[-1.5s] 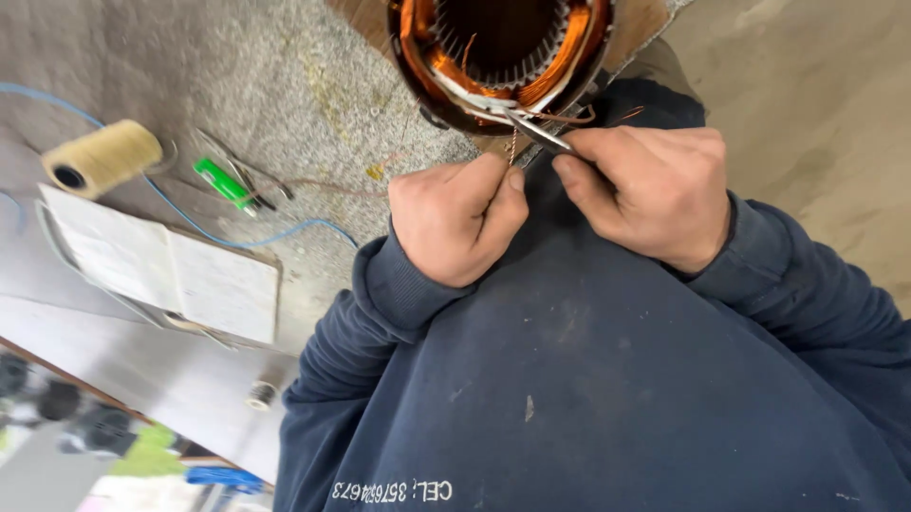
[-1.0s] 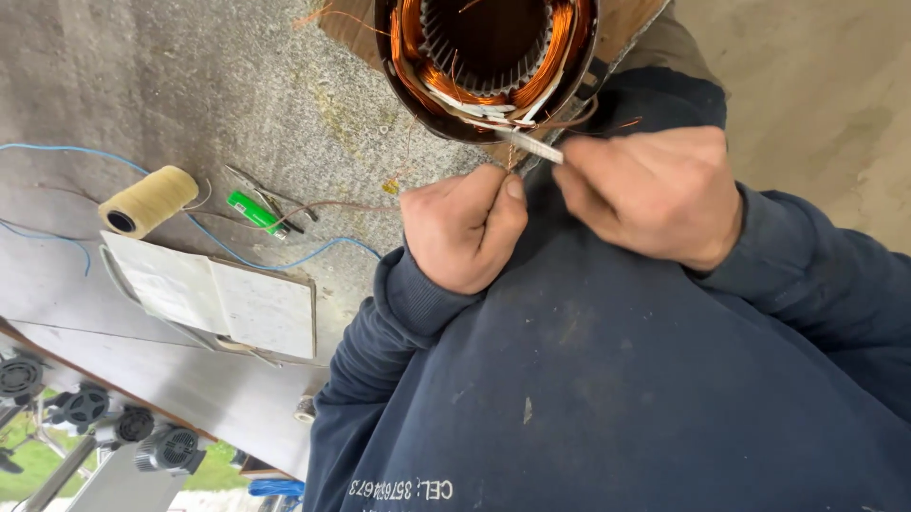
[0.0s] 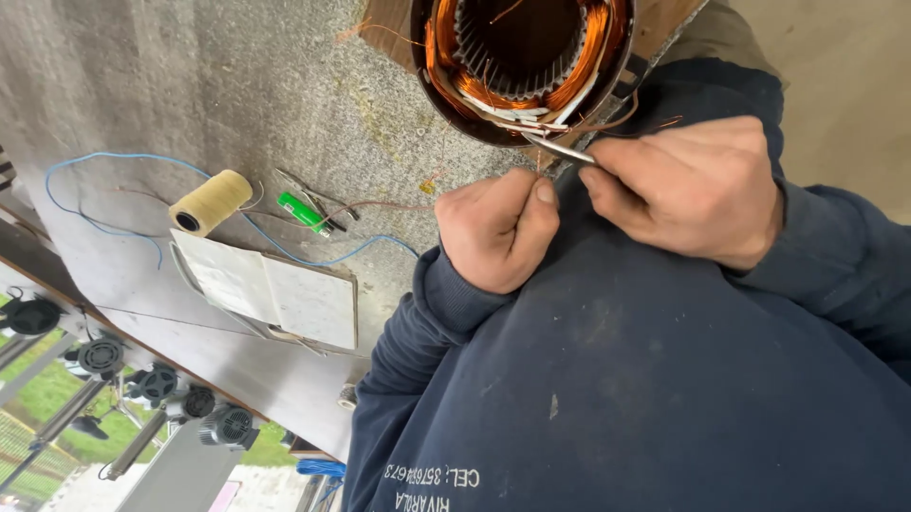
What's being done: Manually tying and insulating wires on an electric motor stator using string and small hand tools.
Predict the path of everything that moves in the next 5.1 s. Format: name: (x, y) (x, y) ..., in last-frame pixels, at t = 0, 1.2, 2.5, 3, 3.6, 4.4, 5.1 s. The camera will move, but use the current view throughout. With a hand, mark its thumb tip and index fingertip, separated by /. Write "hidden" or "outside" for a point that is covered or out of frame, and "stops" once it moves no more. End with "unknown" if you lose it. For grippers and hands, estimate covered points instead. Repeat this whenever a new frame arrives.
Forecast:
small metal knife: (569, 152) (543, 144) (527, 188) (521, 156) (545, 183) (540, 187) (530, 156)
left hand: (544, 182)/(532, 204) (561, 169)/(615, 173) (573, 182)/(559, 208) (580, 179)/(559, 212) (577, 186)/(556, 222) (548, 169)/(619, 178) (571, 176)/(589, 180)
right hand: (587, 170)/(597, 153) (590, 112)/(611, 108) (551, 179)/(562, 167) (554, 149)/(557, 133) (571, 166)/(585, 150) (578, 132)/(516, 150) (566, 140)/(588, 103)

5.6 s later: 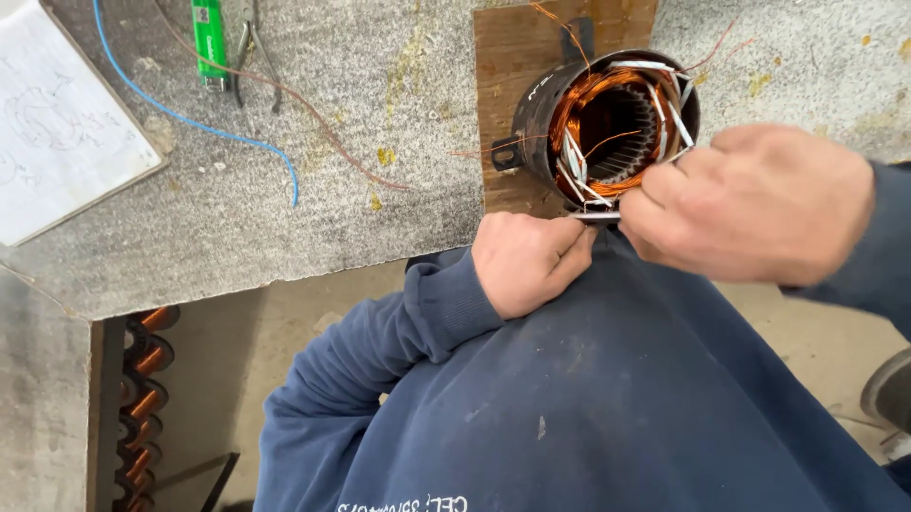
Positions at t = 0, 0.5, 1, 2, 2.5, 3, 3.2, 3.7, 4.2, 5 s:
small metal knife: (604, 216) (607, 217) (608, 213) (661, 271) (621, 223) (629, 247) (619, 224) (617, 219) (626, 236) (617, 234)
left hand: (596, 239)/(565, 252) (598, 243)/(564, 253) (595, 245)/(565, 256) (617, 255)/(593, 229) (606, 223)/(599, 229) (596, 232)/(589, 240) (593, 236)/(584, 242) (599, 234)/(594, 242) stops
right hand: (646, 219)/(689, 209) (652, 218)/(689, 212) (657, 212)/(684, 210) (653, 294)/(653, 255) (634, 239)/(642, 243) (640, 260)/(651, 262) (629, 241)/(641, 244) (627, 232)/(635, 235) (634, 250)/(645, 243) (626, 247)/(639, 243)

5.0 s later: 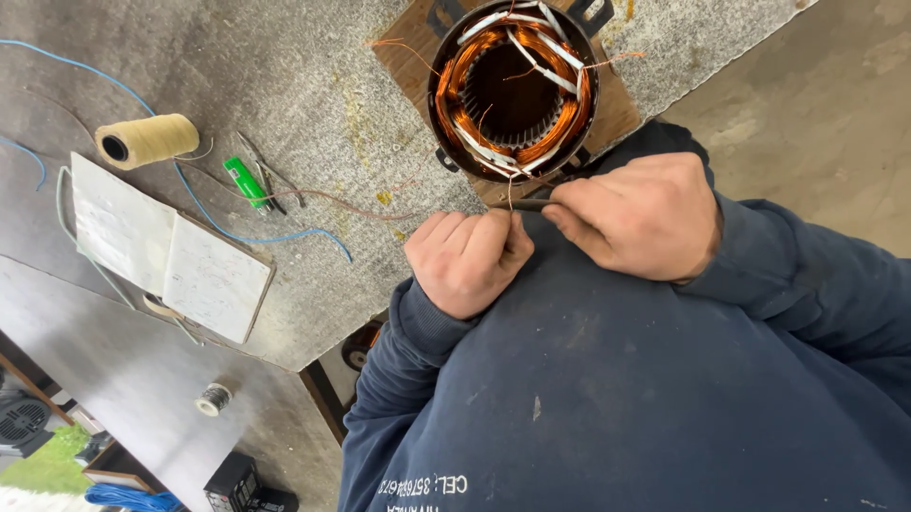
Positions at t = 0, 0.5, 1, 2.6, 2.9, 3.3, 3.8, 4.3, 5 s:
small metal knife: (532, 205) (533, 190) (528, 184) outside (663, 44) (640, 101) (617, 159) (591, 164) (598, 171)
motor stator with copper windings: (514, 92) (514, 92) (514, 92) (524, 102) (535, 97) (541, 132) stops
left hand: (512, 213)/(502, 223) (514, 212)/(505, 219) (508, 211)/(498, 225) (416, 79)/(426, 71) unknown
right hand: (548, 214)/(565, 201) (548, 206)/(568, 198) (543, 199)/(565, 195) (655, 19)/(652, 12) outside outside/(787, 23) (639, 167)/(634, 170) (617, 162)/(618, 172) (622, 172)/(611, 173)

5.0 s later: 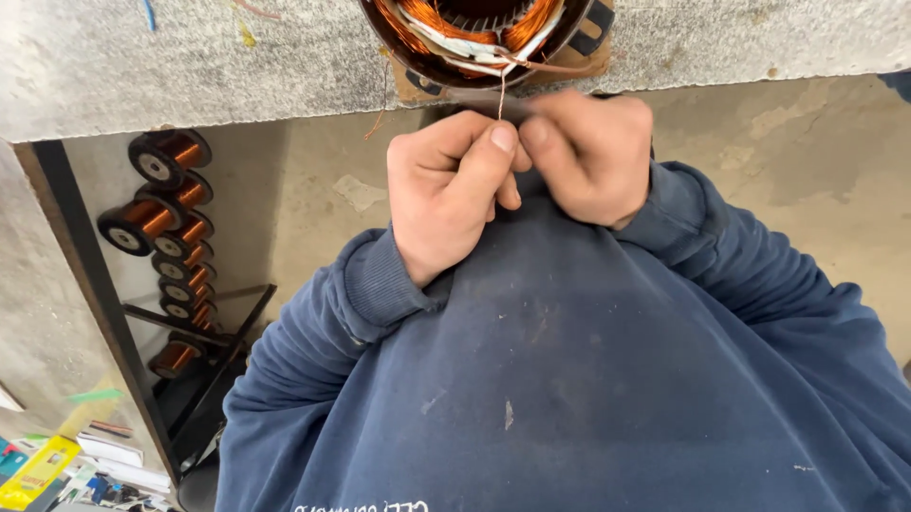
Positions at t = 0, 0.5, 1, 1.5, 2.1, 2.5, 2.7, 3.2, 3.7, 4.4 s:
small metal knife: (510, 107) (507, 89) (511, 106) (614, 129) (533, 131) (548, 83) (543, 87) (560, 141) (522, 138) (496, 109)
left hand: (501, 130)/(523, 156) (500, 133)/(524, 158) (499, 145)/(521, 167) (481, 124)/(509, 153) (507, 124)/(515, 150) (500, 133)/(508, 157) (492, 128)/(504, 154) (492, 118)/(510, 78) (500, 57)/(500, 44) (482, 74)/(476, 69)
right hand: (532, 123)/(521, 118) (530, 117)/(528, 129) (543, 119)/(540, 126) (620, 158)/(609, 137) (543, 130)/(556, 115) (544, 122)/(555, 106) (546, 124)/(554, 111) (556, 149)/(570, 132) (521, 156)/(538, 126) (490, 140)/(517, 120)

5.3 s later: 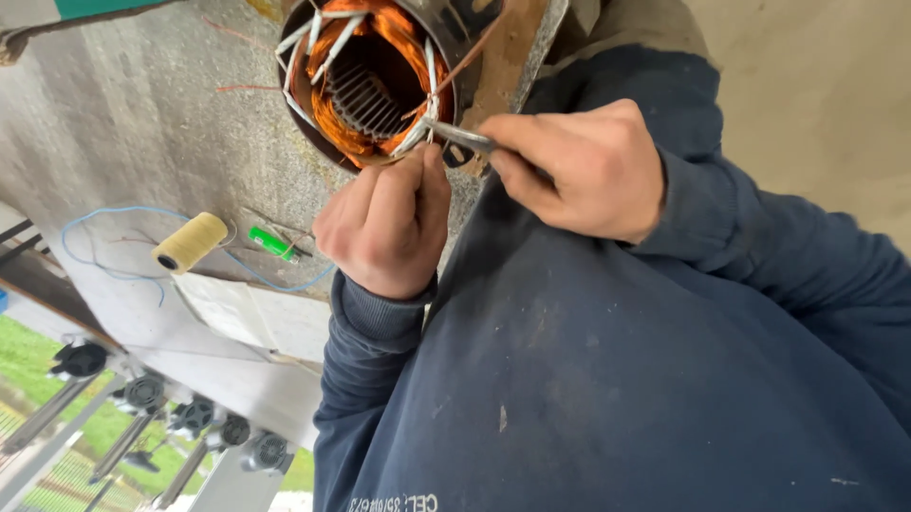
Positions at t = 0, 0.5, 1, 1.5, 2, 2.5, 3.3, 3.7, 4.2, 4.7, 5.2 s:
small metal knife: (473, 139) (553, 92) (513, 88) (490, 124) (518, 118) (452, 110) (471, 70) (442, 86) (399, 68) (332, 41) (570, 96)
left hand: (434, 148)/(421, 166) (448, 203)/(441, 219) (496, 150)/(548, 144) (519, 139)/(542, 132) (543, 147)/(559, 145) (499, 143)/(547, 104) (512, 133)/(524, 155) (478, 160)/(486, 172) (463, 140)/(468, 171) (469, 153)/(424, 138) (474, 101)/(453, 102)
right hand: (496, 166)/(487, 137) (573, 109)/(564, 87) (538, 71)/(498, 76) (515, 75)/(476, 112) (526, 63)/(487, 111) (437, 60)/(436, 94) (445, 23)/(441, 64) (427, 48)/(424, 68) (455, 99)/(426, 93) (372, 17)/(312, 53) (603, 121)/(580, 107)

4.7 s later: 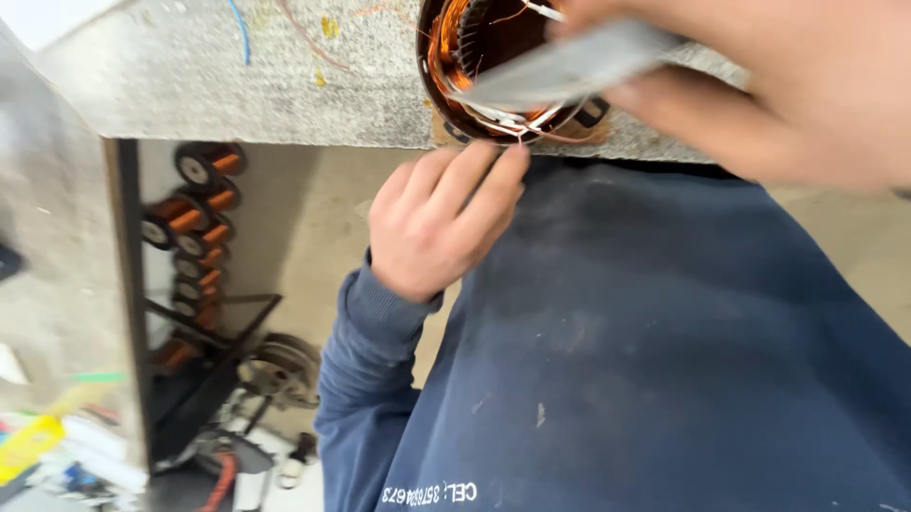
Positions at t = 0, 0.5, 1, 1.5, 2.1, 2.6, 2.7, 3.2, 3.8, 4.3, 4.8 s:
small metal knife: (584, 65) (553, 212) (531, 194) (544, 200) (528, 191) (520, 171) (511, 183) (512, 205) (674, 85) outside outside
left hand: (503, 181)/(510, 152) (543, 168)/(540, 155) (545, 183)/(506, 179) (540, 177)/(529, 170) (502, 139)/(504, 136) (504, 160)/(512, 155) (508, 163)/(513, 158) (479, 187)/(483, 177) (390, 159)/(412, 170) (315, 163)/(301, 128) outside
right hand: (612, 103)/(568, 44) (546, 243)/(545, 220) (524, 211)/(522, 188) (539, 217)/(529, 201) (510, 209)/(533, 184) (506, 196)/(511, 198) (511, 203)/(515, 202) (510, 221)/(518, 209) (650, 102)/(681, 75) (734, 24)/outside (783, 42)/outside

